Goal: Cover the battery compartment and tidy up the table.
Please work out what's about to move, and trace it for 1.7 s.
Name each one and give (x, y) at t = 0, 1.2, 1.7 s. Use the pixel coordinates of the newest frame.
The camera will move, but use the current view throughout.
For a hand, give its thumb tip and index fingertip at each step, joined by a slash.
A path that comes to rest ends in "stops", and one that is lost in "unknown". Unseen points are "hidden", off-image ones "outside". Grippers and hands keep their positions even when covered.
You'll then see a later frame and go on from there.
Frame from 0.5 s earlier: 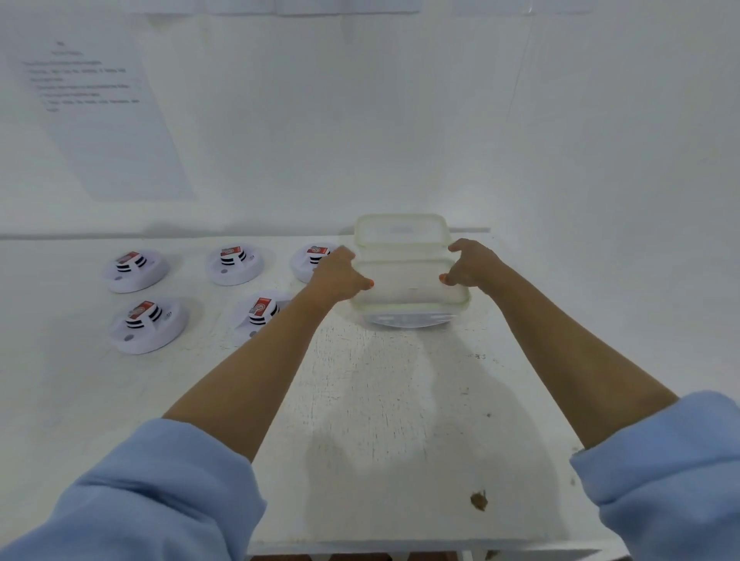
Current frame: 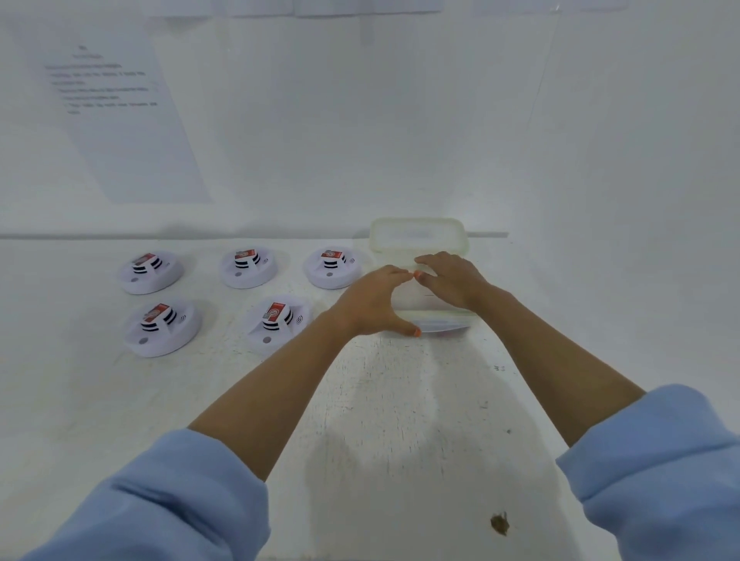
right hand: (416, 271)/(417, 258) (442, 325)/(436, 281) (440, 317)/(432, 276)

